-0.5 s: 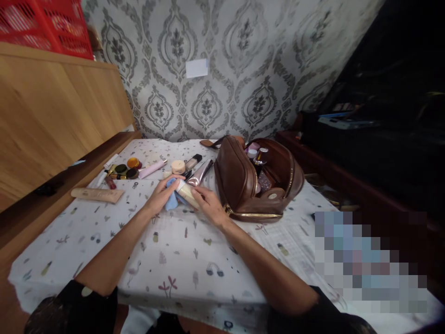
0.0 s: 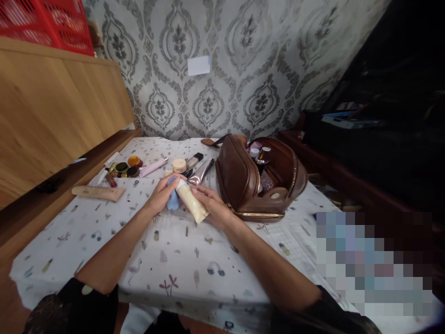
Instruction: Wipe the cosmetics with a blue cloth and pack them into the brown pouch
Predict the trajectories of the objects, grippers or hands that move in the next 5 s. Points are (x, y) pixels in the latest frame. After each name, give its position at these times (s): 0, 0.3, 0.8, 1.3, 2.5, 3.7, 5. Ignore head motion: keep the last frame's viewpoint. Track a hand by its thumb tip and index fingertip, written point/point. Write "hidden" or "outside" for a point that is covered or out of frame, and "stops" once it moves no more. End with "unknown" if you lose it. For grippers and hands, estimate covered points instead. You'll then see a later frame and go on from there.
blue cloth: (172, 197) (173, 197) (172, 197) (183, 188) (186, 202) (192, 190) (182, 195)
cream tube with white cap: (191, 200) (189, 199) (187, 194) (194, 193) (204, 194) (196, 198) (195, 192)
left hand: (181, 177)/(185, 181) (180, 176)/(184, 180) (181, 177)/(184, 180) (184, 181)/(186, 167) (194, 198)/(193, 198) (191, 195)/(201, 185) (188, 198)/(191, 187)
right hand: (190, 189)/(187, 190) (183, 195)/(186, 191) (183, 203)/(184, 191) (187, 192)/(188, 187) (210, 174)/(210, 179) (201, 184)/(200, 179) (198, 183)/(200, 187)

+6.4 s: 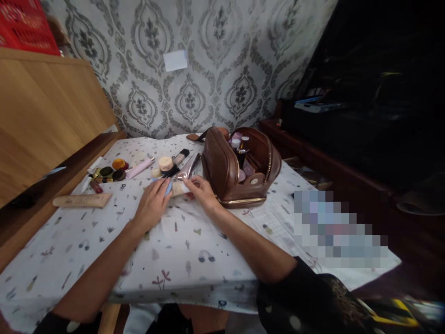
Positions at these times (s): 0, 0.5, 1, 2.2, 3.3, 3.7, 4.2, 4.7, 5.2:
blue cloth: (169, 187) (166, 192) (171, 196) (182, 191) (247, 223) (246, 222) (243, 221) stops
cream tube with white cap: (179, 188) (178, 187) (182, 186) (211, 163) (254, 163) (257, 170) stops
left hand: (171, 192)/(173, 178) (172, 195)/(172, 180) (175, 197)/(178, 181) (198, 180)/(189, 183) (245, 225)/(252, 196) (242, 223)/(251, 194) (240, 223)/(250, 193) stops
right hand: (180, 178)/(188, 184) (174, 189)/(177, 181) (176, 184)/(180, 184) (210, 150)/(216, 157) (250, 161)/(259, 162) (256, 165)/(252, 163) (258, 165)/(250, 161) (263, 165)/(249, 159) (259, 164)/(249, 159)

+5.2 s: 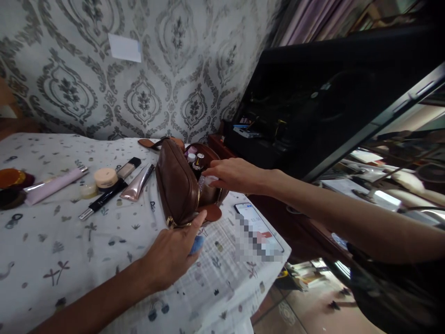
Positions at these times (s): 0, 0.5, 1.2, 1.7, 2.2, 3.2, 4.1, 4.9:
right hand: (212, 183)/(203, 177) (213, 184)/(205, 178) (211, 181)/(212, 180) (213, 184)/(206, 178) (212, 184)/(202, 177) (210, 186)/(209, 189) (210, 172)/(205, 177) (209, 178)/(202, 175)

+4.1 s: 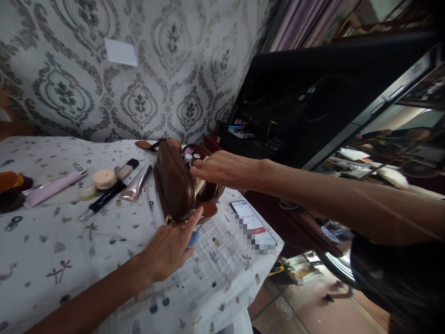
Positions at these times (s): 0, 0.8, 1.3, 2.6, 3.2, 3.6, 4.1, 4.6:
cream tube with white cap: (199, 184) (201, 185) (209, 166) (206, 186) (206, 187) (209, 188) (209, 193) (209, 193)
right hand: (206, 171)/(201, 176) (205, 176)/(199, 174) (217, 163)/(205, 156) (211, 185)/(209, 187) (213, 177)/(204, 185) (204, 185)/(213, 189) (214, 182)/(215, 188) (213, 186)/(212, 190)

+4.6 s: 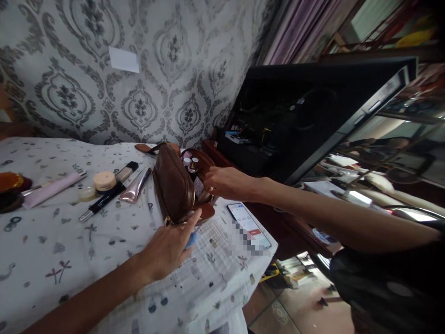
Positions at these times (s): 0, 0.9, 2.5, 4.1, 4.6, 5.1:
blue cloth: (191, 240) (191, 239) (113, 232) hidden hidden (62, 240)
small gold and dark bottle: hidden hidden outside hidden hidden (69, 219)
left hand: (190, 240)/(199, 210) (187, 241)/(197, 210) (116, 210)/(116, 223) unknown
right hand: (210, 189)/(210, 193) (205, 194)/(200, 197) (107, 230)/(117, 236) (94, 260)/(87, 263) (91, 270)/(83, 271) (94, 256)/(94, 235)

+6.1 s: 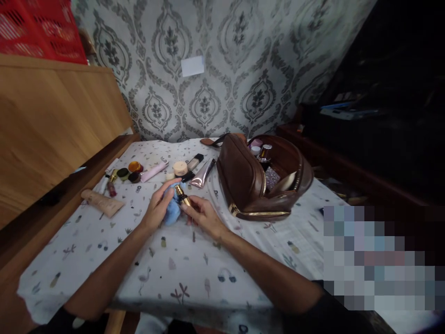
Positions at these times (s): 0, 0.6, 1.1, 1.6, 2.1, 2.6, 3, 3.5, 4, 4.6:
blue cloth: (172, 208) (167, 213) (167, 213) (167, 211) (167, 211) (167, 213) (168, 215) (167, 216) (167, 215) (177, 202)
small gold and dark bottle: (183, 197) (183, 207) (183, 206) (185, 206) (186, 204) (183, 206) (181, 209) (180, 210) (179, 214) (190, 195)
left hand: (175, 188)/(180, 182) (176, 190)/(174, 198) (175, 191)/(180, 191) (178, 192)/(176, 198) (177, 192)/(177, 193) (176, 191)/(177, 192) (176, 189)/(177, 197) (173, 189)/(173, 198) (174, 189)/(173, 196) (175, 201)/(172, 186)
right hand: (180, 204)/(186, 210) (181, 214)/(183, 210) (184, 211)/(185, 204) (185, 209)/(188, 205) (184, 209)/(187, 197) (182, 205)/(186, 208) (176, 212)/(180, 207) (178, 203)/(183, 214) (177, 215)/(181, 206) (187, 202)/(188, 196)

